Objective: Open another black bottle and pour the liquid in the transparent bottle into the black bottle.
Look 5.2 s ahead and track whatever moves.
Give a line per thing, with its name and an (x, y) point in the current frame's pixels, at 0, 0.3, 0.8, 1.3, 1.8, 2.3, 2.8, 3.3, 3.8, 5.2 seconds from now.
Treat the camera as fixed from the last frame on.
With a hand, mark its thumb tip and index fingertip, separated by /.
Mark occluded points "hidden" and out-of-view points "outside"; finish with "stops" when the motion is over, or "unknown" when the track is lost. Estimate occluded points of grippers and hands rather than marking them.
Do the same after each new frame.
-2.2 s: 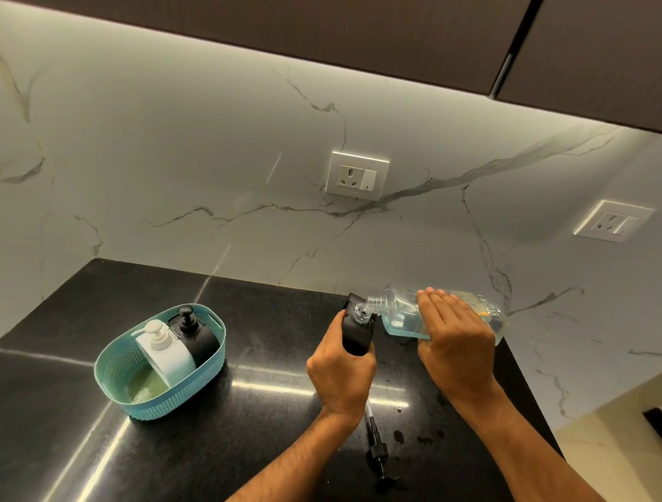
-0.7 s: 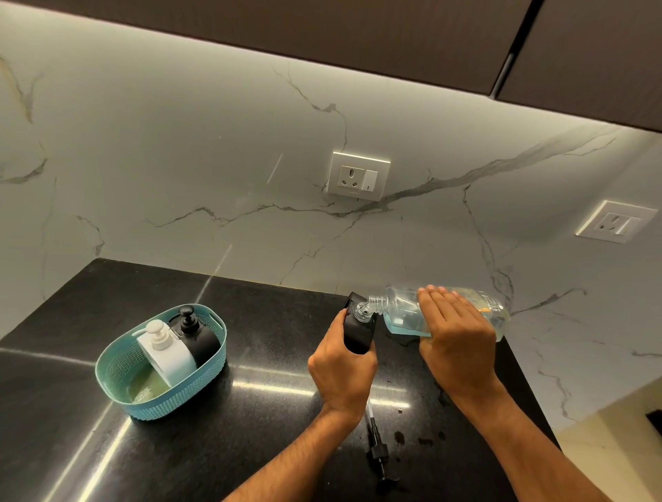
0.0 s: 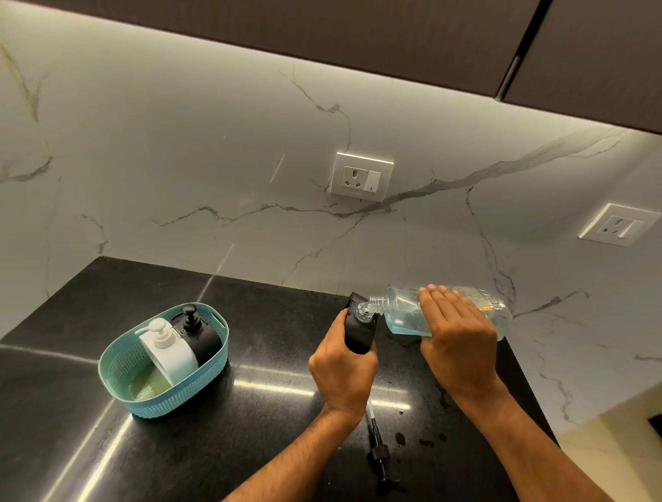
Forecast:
black dispenser bottle: (360, 328) (360, 328) (359, 329) (359, 329) (359, 329) (360, 329) (360, 329) (361, 328) (374, 334) (375, 378)
transparent bottle: (443, 313) (443, 313) (442, 312) (442, 311) (443, 310) (444, 310) (445, 311) (430, 323) (440, 342) (438, 370)
left hand: (376, 343)/(351, 310) (375, 343)/(351, 310) (375, 343)/(350, 310) (375, 341)/(351, 311) (376, 340)/(354, 310) (375, 341)/(354, 311) (375, 341)/(353, 311) (375, 339)/(354, 309) (388, 347)/(370, 317) (376, 388)/(370, 353)
right hand: (428, 330)/(430, 294) (431, 328)/(430, 294) (429, 328)/(429, 292) (431, 325)/(430, 291) (429, 325)/(430, 291) (436, 321)/(430, 291) (435, 324)/(431, 292) (431, 339)/(431, 303) (427, 356)/(439, 324) (434, 389)/(434, 353)

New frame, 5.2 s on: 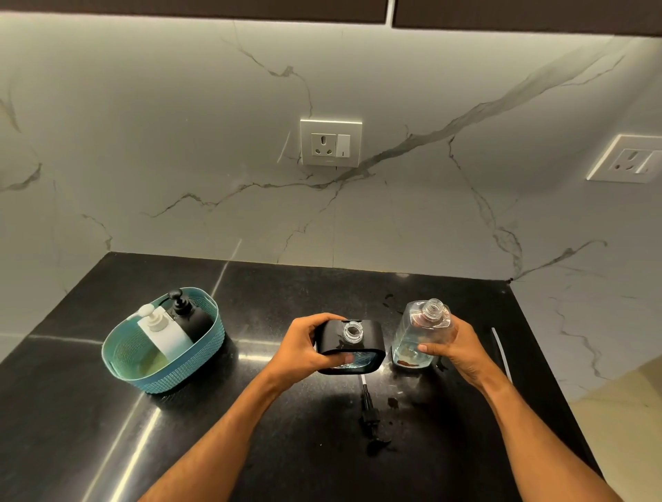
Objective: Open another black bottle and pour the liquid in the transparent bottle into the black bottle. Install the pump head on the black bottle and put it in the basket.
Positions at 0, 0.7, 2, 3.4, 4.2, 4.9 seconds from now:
black dispenser bottle: (351, 347) (329, 365) (327, 401) (313, 406) stops
black pump head with short tube: (370, 416) (370, 416) (377, 376) (324, 397) stops
left hand: (351, 356)/(346, 322) (330, 376)/(325, 341) (327, 415)/(323, 378) (325, 422)/(326, 388) stops
right hand: (421, 353)/(423, 318) (432, 387)/(444, 373) (364, 389)/(366, 367) (324, 410)/(322, 398) (309, 414)/(330, 391) (307, 412)/(327, 375)

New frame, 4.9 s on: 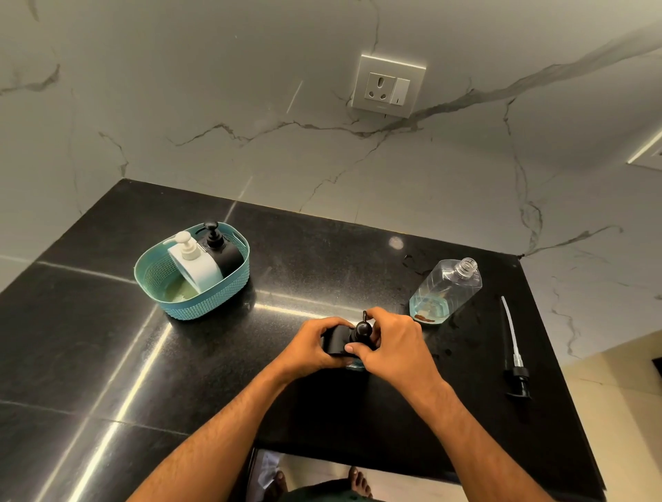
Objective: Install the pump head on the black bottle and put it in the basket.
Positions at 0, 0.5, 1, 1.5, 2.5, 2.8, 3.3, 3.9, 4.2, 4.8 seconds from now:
black dispenser bottle: (341, 344) (342, 344) (341, 343) (342, 343) (340, 343) (341, 343) (352, 345) (338, 341) (291, 308) (152, 263)
black pump head with short tube: (362, 332) (360, 333) (362, 331) (359, 333) (362, 331) (362, 330) (361, 334) (346, 324) (299, 288) (154, 234)
left hand: (355, 356)/(355, 328) (355, 358)/(355, 328) (354, 356)/(354, 328) (355, 357)/(355, 327) (352, 356)/(355, 328) (353, 355)/(355, 328) (353, 358)/(352, 324) (323, 346)/(327, 311) (272, 307)/(277, 267) (125, 258)/(121, 223)
right hand: (344, 346)/(363, 317) (355, 349)/(344, 305) (340, 348)/(361, 326) (353, 351)/(350, 323) (346, 341)/(359, 330) (347, 345)/(364, 335) (354, 365)/(365, 316) (351, 362)/(349, 326) (302, 330)/(304, 294) (142, 276)/(160, 253)

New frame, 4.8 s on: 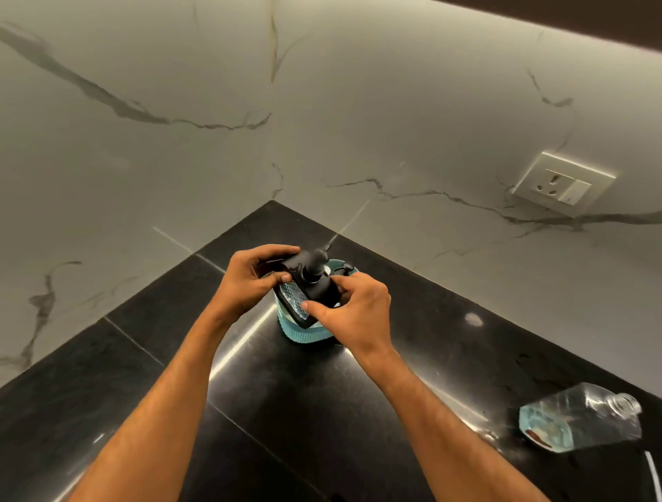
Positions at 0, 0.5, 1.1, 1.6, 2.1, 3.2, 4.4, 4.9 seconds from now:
black dispenser bottle: (306, 290) (301, 293) (302, 301) (301, 301) (302, 304) (415, 296) (438, 294) (441, 292)
black pump head with short tube: (314, 266) (306, 269) (302, 281) (303, 282) (303, 283) (426, 275) (448, 274) (451, 272)
teal plastic basket: (312, 308) (312, 308) (312, 308) (312, 308) (321, 302) (437, 304) (457, 305) (460, 306)
left hand: (287, 279)/(294, 250) (280, 282)/(294, 258) (290, 302)/(295, 281) (292, 302)/(278, 276) (287, 307)/(289, 289) (398, 285)/(415, 283) (429, 280)/(436, 273) (433, 299)/(428, 287)
right hand: (304, 302)/(319, 286) (292, 300)/(313, 291) (290, 313)/(308, 304) (293, 318)/(320, 307) (362, 288)/(367, 278) (482, 327)/(472, 311) (505, 318)/(500, 313) (505, 336)/(500, 336)

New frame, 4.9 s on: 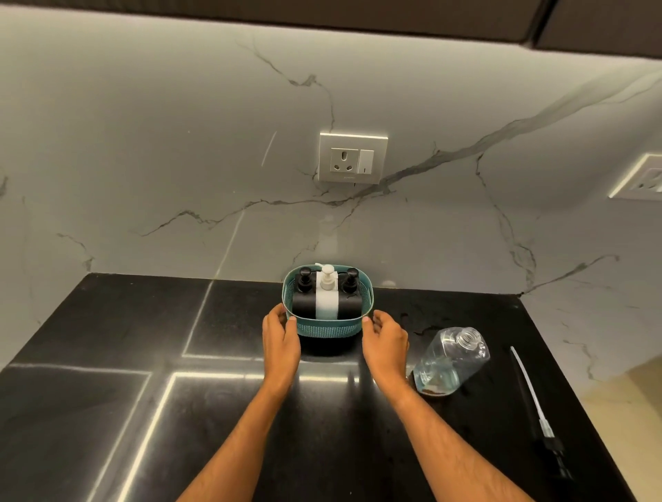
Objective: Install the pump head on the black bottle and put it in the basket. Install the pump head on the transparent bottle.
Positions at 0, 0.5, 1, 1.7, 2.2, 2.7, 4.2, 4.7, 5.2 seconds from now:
transparent bottle: (451, 361) (451, 361) (451, 361) (449, 359) (446, 362) (447, 367) (461, 375) (463, 372) (468, 371)
black pump head with long tube: (551, 441) (551, 441) (551, 441) (554, 439) (584, 374) (639, 313) (504, 338) (499, 340) (501, 334)
left hand: (293, 316)/(287, 303) (373, 374)/(361, 350) (448, 382)/(416, 345) (468, 375)/(444, 337) (467, 378)/(440, 342) (467, 380)/(440, 344) (487, 394)/(453, 355) (494, 390)/(457, 353) (499, 387)/(466, 349)
right hand: (368, 319)/(367, 319) (405, 378)/(407, 369) (523, 421)/(525, 409) (545, 448)/(557, 437) (575, 382)/(594, 372) (629, 315)/(648, 301) (495, 346)/(505, 334) (480, 355)/(500, 335) (482, 353)/(500, 322)

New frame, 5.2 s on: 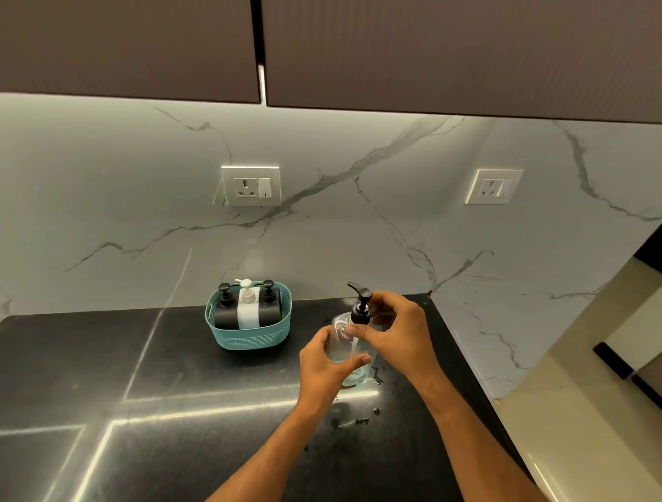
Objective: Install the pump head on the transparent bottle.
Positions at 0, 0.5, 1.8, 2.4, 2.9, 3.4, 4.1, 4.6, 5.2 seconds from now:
transparent bottle: (352, 349) (352, 348) (350, 345) (353, 345) (352, 344) (354, 347) (371, 329) (400, 304) (410, 285)
black pump head with long tube: (361, 309) (364, 310) (360, 307) (364, 305) (362, 307) (366, 309) (377, 297) (405, 273) (412, 260)
left hand: (372, 357)/(350, 331) (374, 357)/(351, 333) (371, 353)/(347, 330) (371, 354)/(350, 328) (371, 354)/(349, 329) (375, 357)/(353, 331) (385, 340)/(365, 315) (404, 312)/(391, 292) (411, 293)/(402, 276)
right hand: (347, 326)/(363, 301) (350, 325)/(364, 305) (340, 320)/(363, 304) (347, 317)/(359, 295) (352, 321)/(362, 299) (354, 321)/(365, 301) (378, 334)/(385, 291) (409, 303)/(412, 271) (419, 283)/(421, 259)

